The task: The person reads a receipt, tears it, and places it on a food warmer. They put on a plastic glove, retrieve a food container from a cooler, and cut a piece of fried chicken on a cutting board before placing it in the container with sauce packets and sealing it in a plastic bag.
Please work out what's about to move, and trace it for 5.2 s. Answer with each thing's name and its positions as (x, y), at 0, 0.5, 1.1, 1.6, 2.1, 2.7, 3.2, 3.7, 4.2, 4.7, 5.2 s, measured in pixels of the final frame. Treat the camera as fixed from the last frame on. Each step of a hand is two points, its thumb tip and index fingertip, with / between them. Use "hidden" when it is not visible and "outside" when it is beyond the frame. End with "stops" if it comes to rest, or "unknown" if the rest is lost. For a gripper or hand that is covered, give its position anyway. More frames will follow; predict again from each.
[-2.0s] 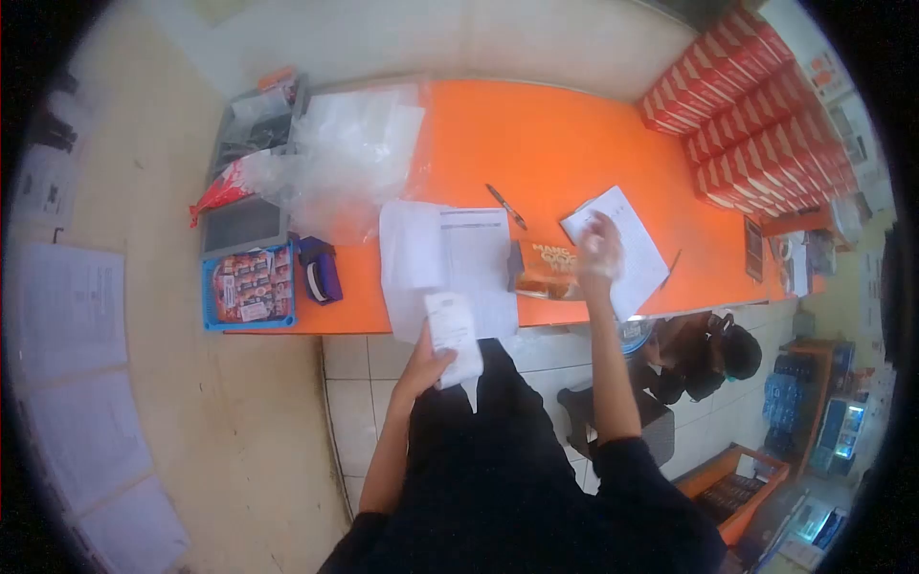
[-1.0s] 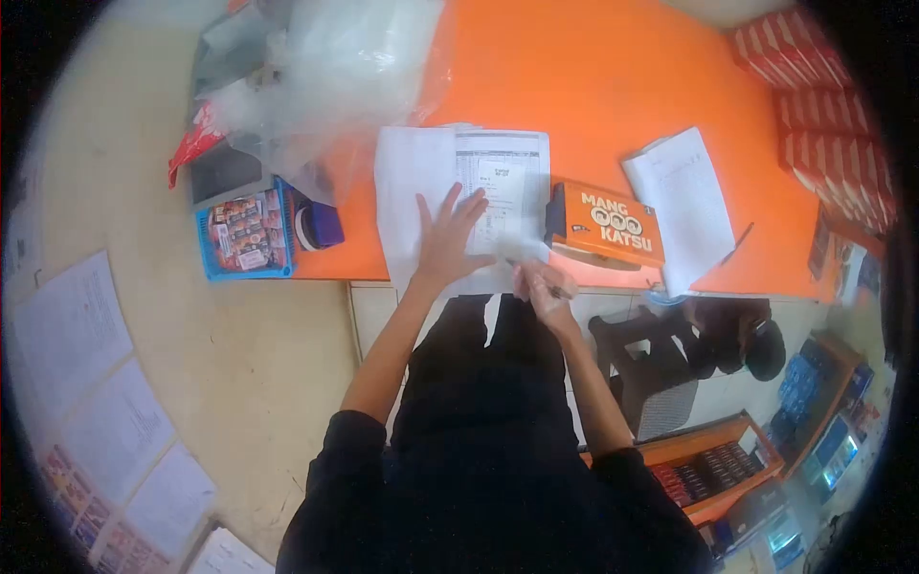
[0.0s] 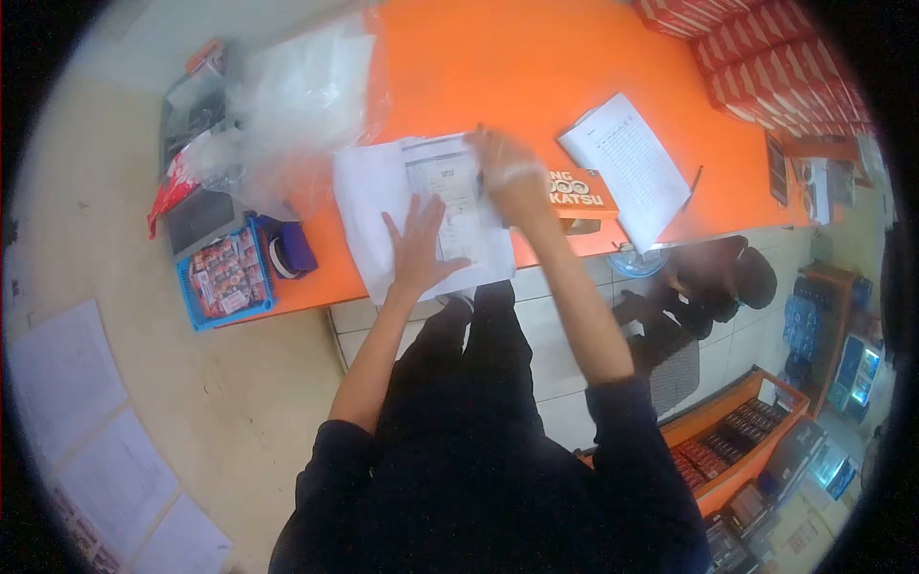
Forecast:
dark ballpoint pen: (480, 155) (560, 123) stops
orange Mang Katsu food box: (577, 198) (577, 198) (577, 198) (562, 201) (552, 198) (548, 208) (544, 204) stops
clear plastic carrier bag: hidden hidden hidden hidden hidden hidden hidden hidden (264, 164) (455, 276) (226, 362)
small clear plastic bag: hidden hidden hidden hidden hidden hidden hidden hidden hidden (461, 190) (401, 11)
left hand: (467, 261)/(441, 203) (551, 242)/(520, 195) (618, 239)/(608, 232) (534, 215)/(531, 175) (507, 190)/(505, 174) (511, 237)/(517, 198) (317, 158)/(308, 158) (281, 111)/(273, 109) (259, 137)/(264, 142) (421, 230)/(444, 238) (175, 411)/(185, 370)
right hand: (478, 157)/(473, 136) (548, 175)/(577, 139) (653, 336)/(680, 319) (650, 179)/(691, 153) (613, 196)/(609, 181) (578, 248)/(593, 200) (569, 237)/(558, 222) (566, 234)/(554, 213) (566, 233)/(556, 208) (459, 246)/(429, 205) (433, 14)/(430, 13)

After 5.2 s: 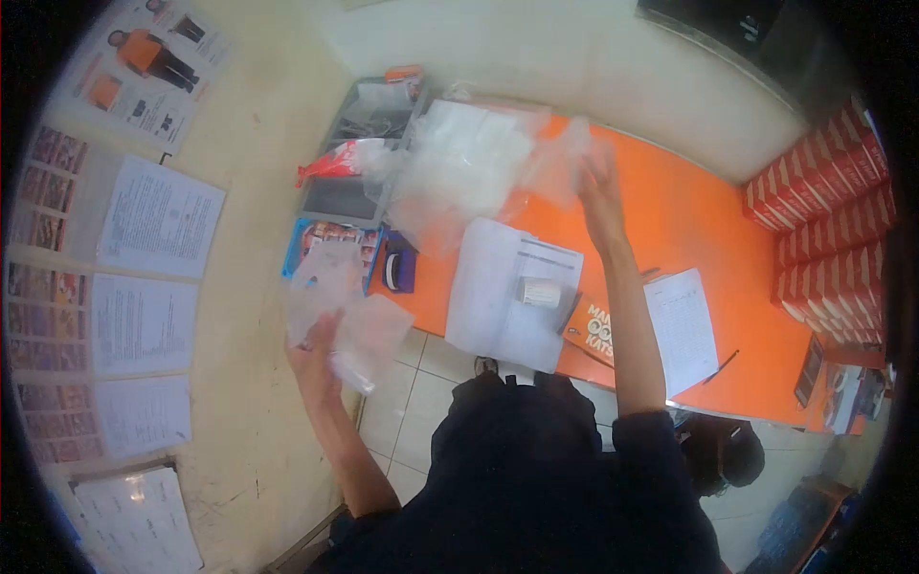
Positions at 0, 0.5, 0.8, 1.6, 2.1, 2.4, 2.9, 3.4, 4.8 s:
orange Mang Katsu food box: (593, 329) (593, 329) (593, 329) (593, 329) (593, 329) (593, 329) (593, 329) (633, 312) (577, 347)
clear plastic carrier bag: (345, 313) (401, 337) (408, 364) (411, 324) (470, 349) (482, 353) (533, 312) (581, 324) (580, 342)
left hand: (288, 316)/(305, 298) (329, 328)/(361, 311) (365, 338)/(401, 330) (330, 301)/(342, 301) (457, 389)/(447, 381) (382, 354)/(385, 347) (479, 327)/(486, 310) (553, 293)/(559, 297) (543, 347)/(548, 317)
right hand: (585, 174)/(584, 167) (499, 326)/(458, 314) (422, 336)/(395, 325) (480, 350)/(468, 348) (447, 388)/(459, 388) (571, 347)/(583, 355) (575, 351)/(598, 319) (630, 346)/(648, 304) (585, 362)/(584, 330)

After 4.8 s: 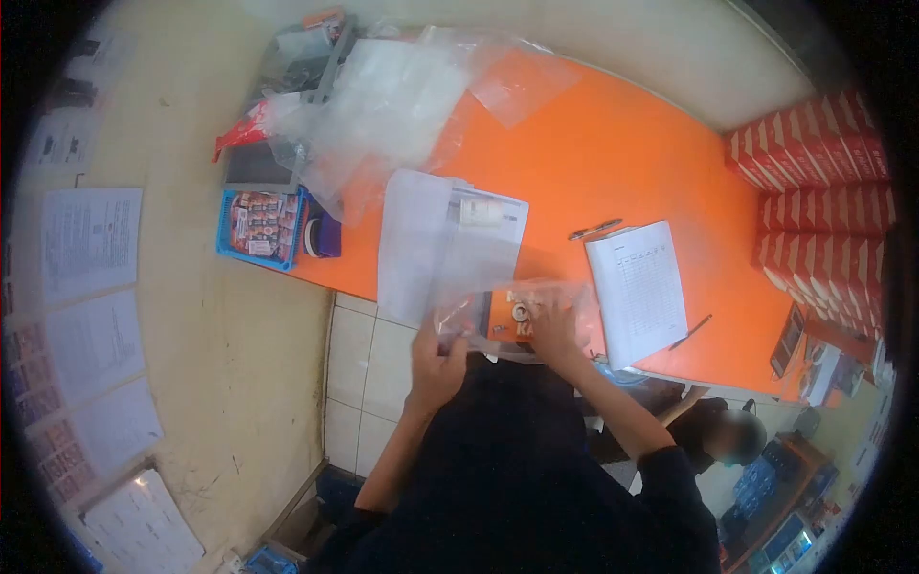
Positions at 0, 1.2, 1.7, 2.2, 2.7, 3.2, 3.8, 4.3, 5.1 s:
white paper receipt: (481, 214) (497, 271) (532, 324) (512, 314) (515, 322) (521, 291) (531, 281) (523, 285) (249, 157)
orange Mang Katsu food box: (517, 314) (493, 347) (519, 312) (509, 315) (512, 314) (525, 283) (535, 269) (520, 288) (199, 129)
clear plastic carrier bag: (514, 316) (478, 344) (529, 324) (513, 322) (516, 324) (525, 298) (547, 278) (522, 286) (177, 115)
red packet of plastic gloves: (253, 126) (253, 126) (253, 126) (253, 126) (253, 126) (253, 126) (253, 126) (253, 126) (211, 119)
left hand: (458, 334)/(462, 298) (447, 331)/(445, 293) (477, 369)/(487, 327) (460, 371)/(461, 335) (464, 365)/(464, 324) (466, 353)/(463, 307) (503, 329)/(496, 279) (483, 317)/(474, 268) (231, 87)/(230, 85)
right hand: (528, 329)/(526, 294) (501, 305)/(503, 242) (534, 326)/(545, 281) (516, 333)/(508, 289) (526, 329)/(515, 293) (525, 296)/(514, 258) (539, 291)/(532, 253) (531, 302)/(518, 257) (264, 89)/(264, 60)

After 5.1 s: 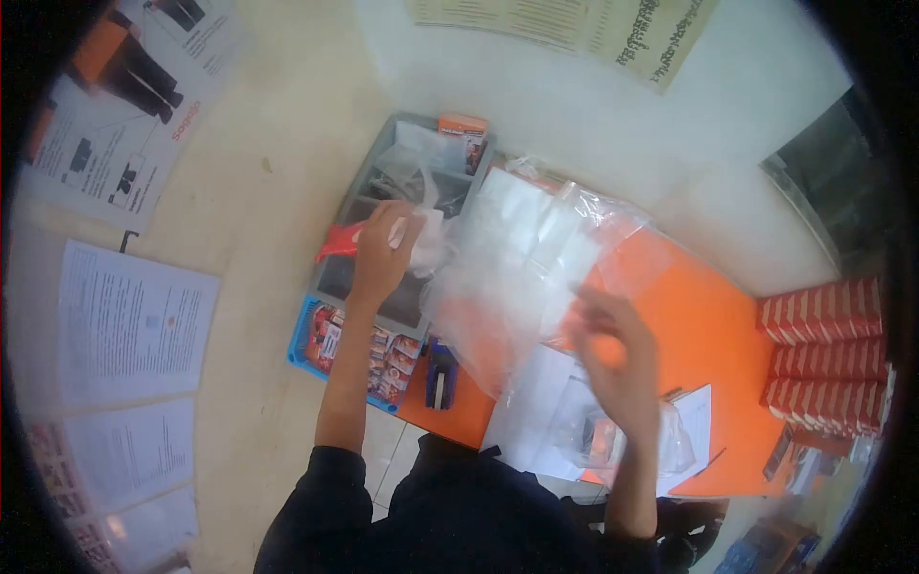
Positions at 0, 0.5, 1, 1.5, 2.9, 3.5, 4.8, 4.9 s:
white paper receipt: (599, 438) (640, 440) (666, 441) (671, 460) hidden hidden (639, 477) (640, 463)
orange Mang Katsu food box: (609, 445) (609, 445) (677, 456) (669, 468) (645, 446) (652, 447) (633, 490) (634, 476)
clear plastic carrier bag: (615, 438) (615, 438) (702, 453) (663, 465) (672, 441) (646, 499) (637, 527) (645, 507)
red packet of plastic gloves: (362, 238) (399, 208) (397, 218) stops
clear disposable plastic glove: (428, 241) (479, 232) (745, 530) (577, 447) hidden hidden hidden hidden
left hand: (421, 221)/(414, 214) (431, 262)/(441, 239) (646, 466)/(652, 428) (621, 487)/(630, 465) (647, 459)/(648, 430) (658, 420)/(664, 419) (680, 476)/(679, 471) (674, 451)/(673, 445)
right hand: (578, 333)/(582, 292) (505, 226)/(506, 216) (744, 496)/(744, 488) (573, 445)/(569, 443) (622, 451)/(625, 425) (634, 471)/(621, 463) (644, 523)/(634, 515) (650, 499)/(640, 493)

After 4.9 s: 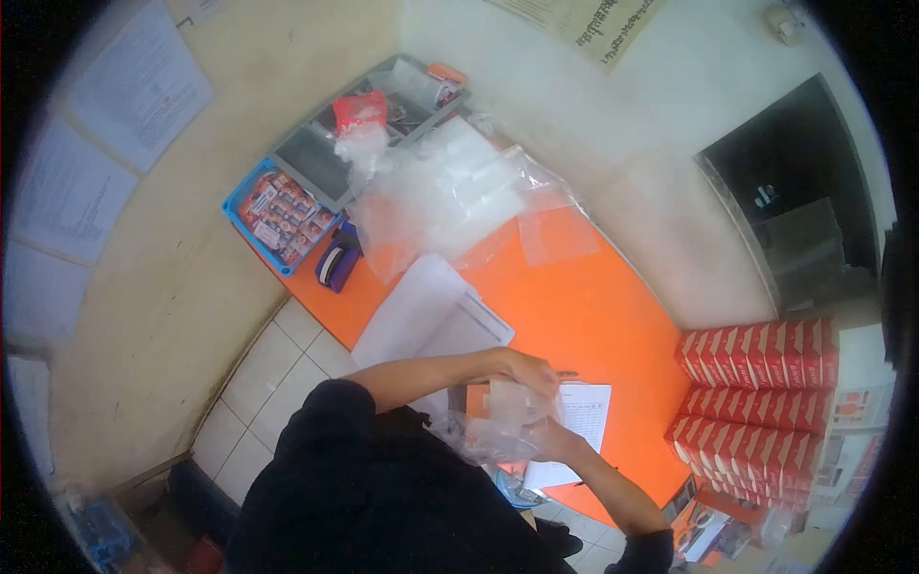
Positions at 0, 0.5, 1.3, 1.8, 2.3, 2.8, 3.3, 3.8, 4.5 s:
orange Mang Katsu food box: (495, 409) (558, 395) (450, 351) (379, 297) (385, 299) (395, 296) (397, 308) (366, 299) (363, 305)
clear plastic carrier bag: (495, 423) (590, 377) (428, 381) (382, 289) (388, 286) (397, 283) (404, 291) (374, 285) (369, 276)
red packet of plastic gloves: (360, 121) (360, 121) (360, 121) (360, 121) (366, 118) (398, 61) (404, 66) stops
left hand: (549, 404)/(551, 402) (563, 359)/(550, 349) (468, 338)/(486, 335) (380, 309)/(374, 285) (375, 316)/(383, 296) (383, 312)/(391, 297) (389, 320)/(397, 298) (370, 296)/(390, 287) (373, 282)/(376, 289)
right hand: (511, 450)/(501, 439) (602, 374)/(606, 364) (462, 388)/(441, 364) (402, 308)/(392, 291) (355, 126)/(368, 102) (394, 58)/(386, 44) (373, 141)/(378, 142) (399, 296)/(398, 291) (371, 303)/(381, 291)

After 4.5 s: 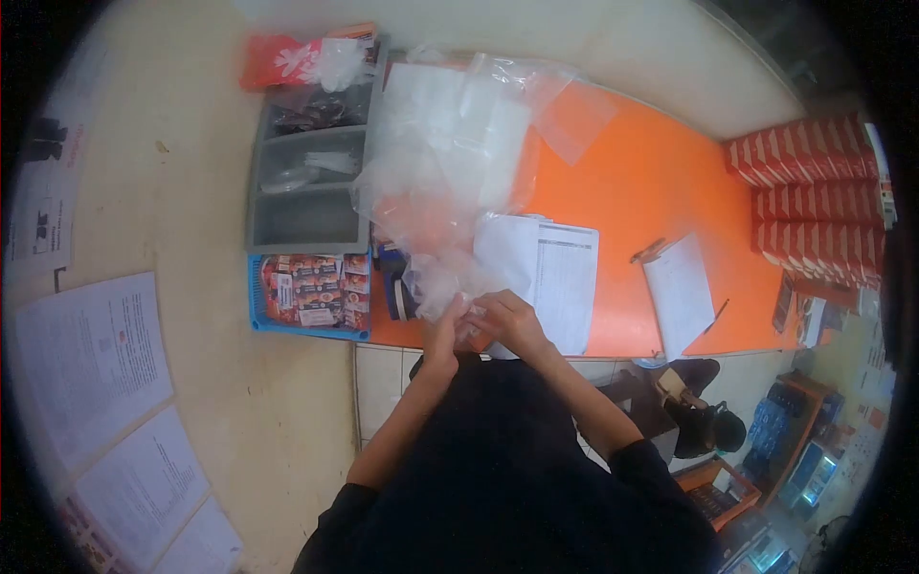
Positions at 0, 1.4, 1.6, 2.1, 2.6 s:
orange Mang Katsu food box: (468, 324) (478, 320) (480, 316) (493, 313) hidden
clear plastic carrier bag: (452, 294) (474, 279) (470, 284) (482, 286) hidden
left hand: (459, 296)/(461, 294) (482, 308)/(482, 301) (482, 313)/(480, 307) (465, 299)/(471, 271) (700, 286)/(713, 269)
right hand: (477, 320)/(478, 304) (494, 307)/(490, 303) (495, 311)/(490, 308) (559, 330)/(560, 324) (681, 369)/(676, 366)

